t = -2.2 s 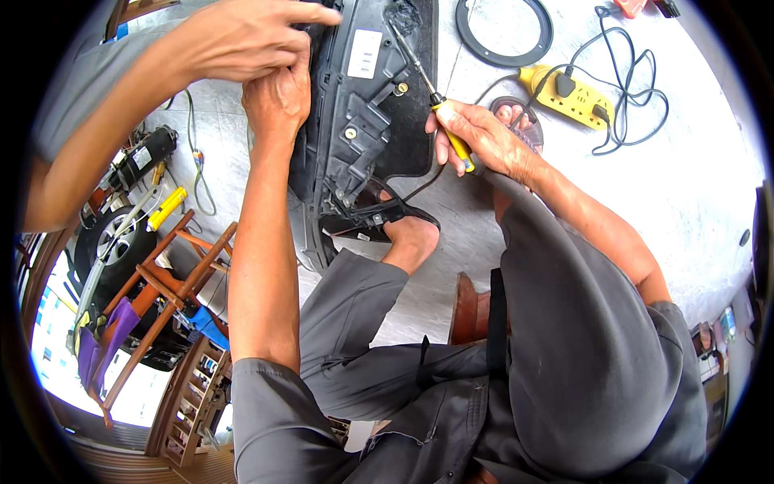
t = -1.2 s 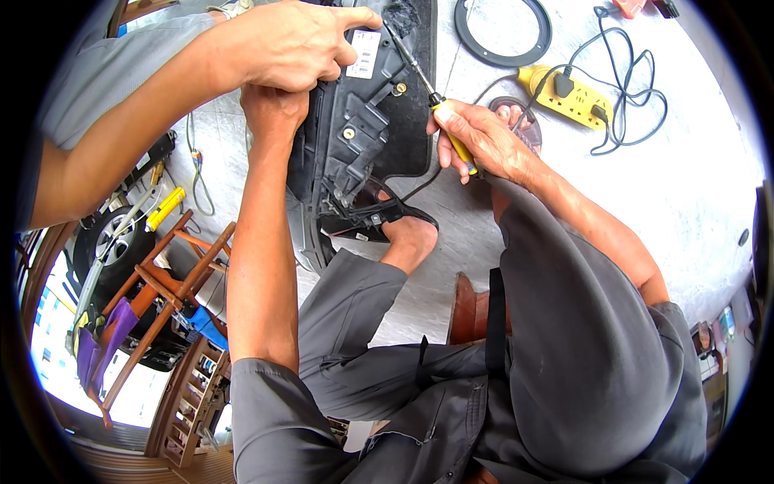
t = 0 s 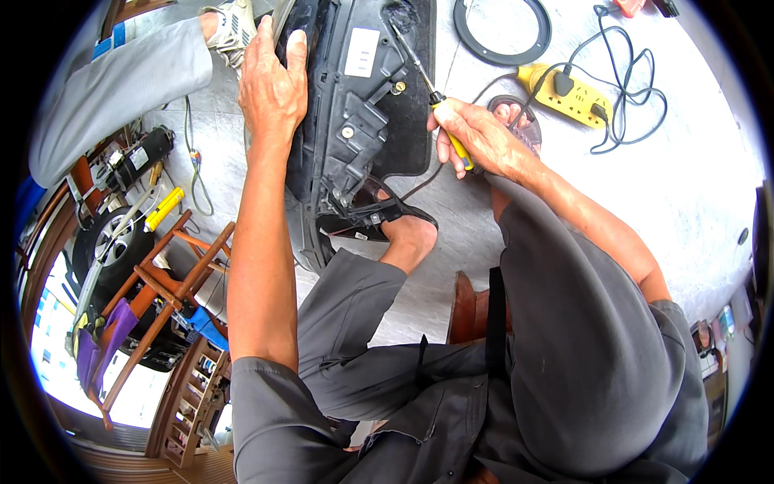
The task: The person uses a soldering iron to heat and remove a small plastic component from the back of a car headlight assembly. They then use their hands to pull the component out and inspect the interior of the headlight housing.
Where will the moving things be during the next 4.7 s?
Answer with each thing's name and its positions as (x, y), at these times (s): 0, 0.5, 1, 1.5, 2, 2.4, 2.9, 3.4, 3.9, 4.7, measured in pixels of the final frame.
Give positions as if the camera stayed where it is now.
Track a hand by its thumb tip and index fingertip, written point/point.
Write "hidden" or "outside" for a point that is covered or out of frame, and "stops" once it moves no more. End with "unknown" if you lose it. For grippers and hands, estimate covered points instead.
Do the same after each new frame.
yellow-handled soldering iron: (437, 100) (466, 110) (443, 7) (439, 7) (433, 3) (461, 23) (453, 87) (445, 98) (446, 108) (446, 115)
right hand: (442, 109)/(436, 133) (465, 119)/(454, 129) (392, 29)/(427, 28) (396, 27)/(431, 24) (396, 17)/(427, 13) (425, 38)/(440, 48) (456, 99)/(444, 117) (453, 102)/(440, 122) (461, 114)/(440, 131) (457, 120)/(439, 136)

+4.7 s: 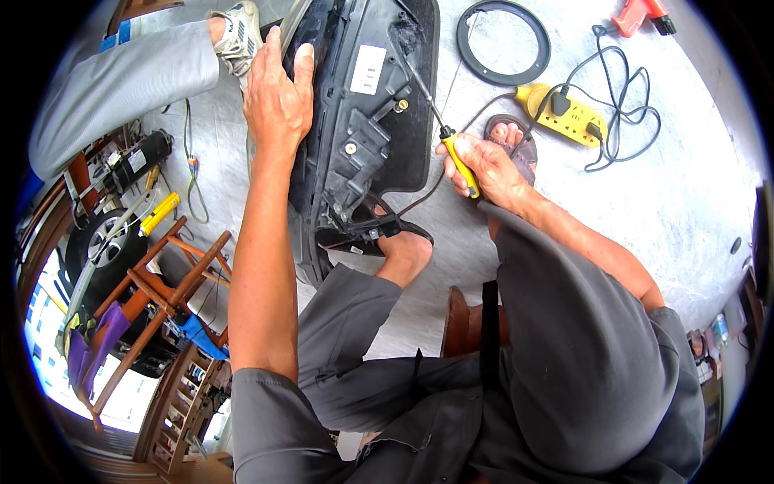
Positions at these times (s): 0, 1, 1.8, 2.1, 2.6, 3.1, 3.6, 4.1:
yellow-handled soldering iron: (447, 136) (465, 103) (455, 109) (453, 105) (452, 103) (450, 98) (455, 103) (457, 105)
right hand: (458, 141)/(440, 156) (475, 111)/(458, 127) (456, 121)/(448, 138) (455, 116)/(446, 133) (456, 112)/(443, 134) (461, 103)/(440, 130) (456, 113)/(450, 132) (457, 116)/(455, 132)

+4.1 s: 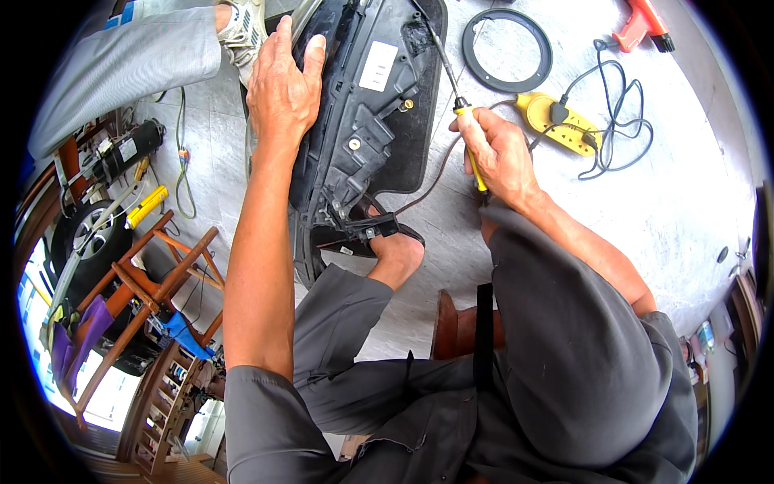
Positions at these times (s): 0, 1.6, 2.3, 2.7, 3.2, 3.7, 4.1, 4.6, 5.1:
yellow-handled soldering iron: (462, 108) (484, 119) (522, 17) (527, 32) (522, 20) (524, 20) (526, 25) (524, 33) (525, 34)
right hand: (462, 119)/(457, 134) (489, 127)/(474, 141) (525, 24)/(531, 14) (532, 37)/(534, 30) (528, 28)/(531, 19) (529, 26)/(532, 17) (530, 30)/(533, 23) (530, 39)/(534, 33) (532, 37)/(535, 32)

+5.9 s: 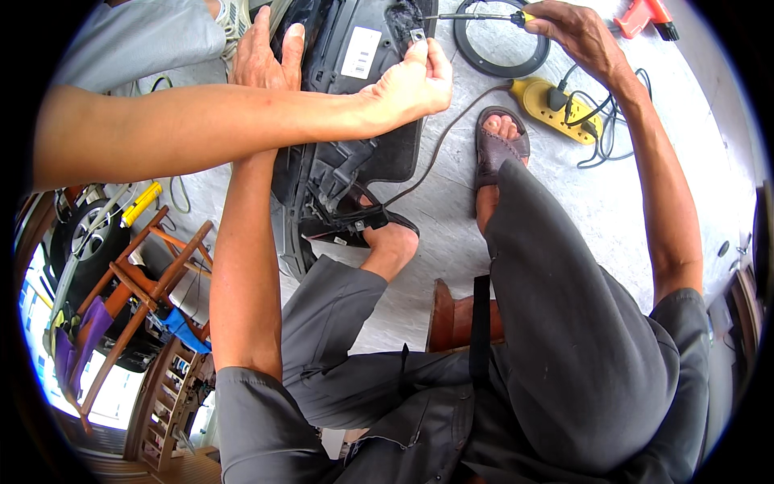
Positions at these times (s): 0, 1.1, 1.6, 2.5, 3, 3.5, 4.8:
yellow-handled soldering iron: (521, 18) (518, 17) (520, 20) (522, 23) (540, 53) (528, 93) (500, 104)
right hand: (525, 23)/(529, 16) (524, 25)/(528, 16) (524, 27)/(529, 19) (530, 35)/(526, 20) (540, 63)/(541, 59) (551, 92)/(515, 118) (520, 96)/(506, 140)

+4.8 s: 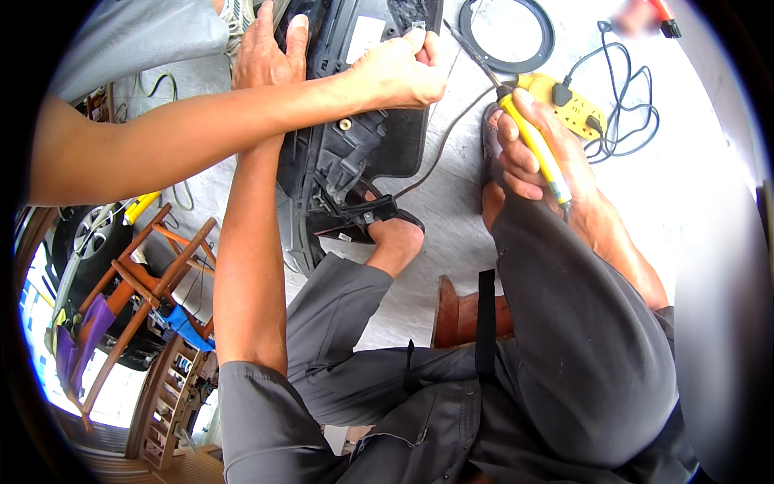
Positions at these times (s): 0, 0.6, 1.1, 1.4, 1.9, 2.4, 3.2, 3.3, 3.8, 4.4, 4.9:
yellow-handled soldering iron: (507, 98) (513, 85) (490, 85) (481, 81) (484, 75) (464, 72) (412, 81) (436, 81) (434, 80) (421, 86) (428, 88)
left hand: (408, 39)/(407, 41) (406, 57)/(412, 60) (307, 20)/(269, 3) unknown
right hand: (526, 90)/(513, 134) (536, 76)/(523, 118) (509, 76)/(500, 120) (500, 69)/(491, 114) (505, 65)/(496, 103) (485, 58)/(470, 98) (438, 65)/(396, 106) (463, 67)/(420, 105) (454, 65)/(422, 104) (435, 71)/(406, 118) (439, 75)/(412, 122)

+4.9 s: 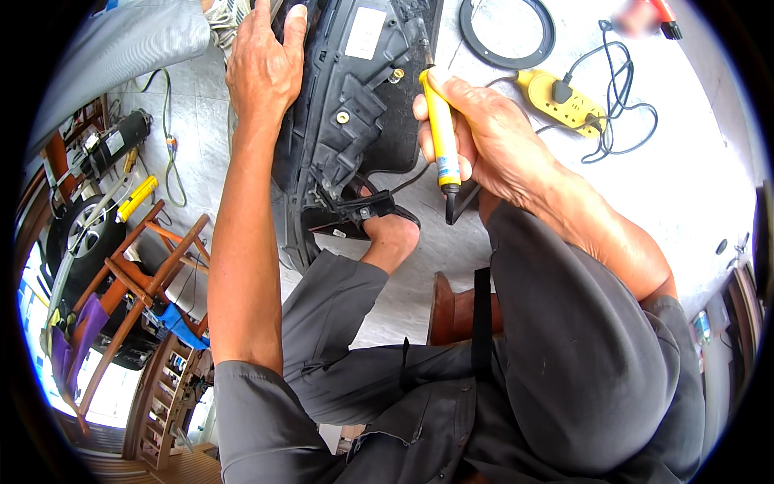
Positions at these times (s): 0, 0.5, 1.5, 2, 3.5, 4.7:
yellow-handled soldering iron: (432, 80) (437, 84) (449, 94) (471, 104) (459, 83) (465, 93)
right hand: (443, 67)/(414, 114) (440, 81)/(425, 126) (461, 85)/(441, 131) (464, 120)/(488, 127) (453, 98)/(476, 103) (458, 106)/(480, 115)

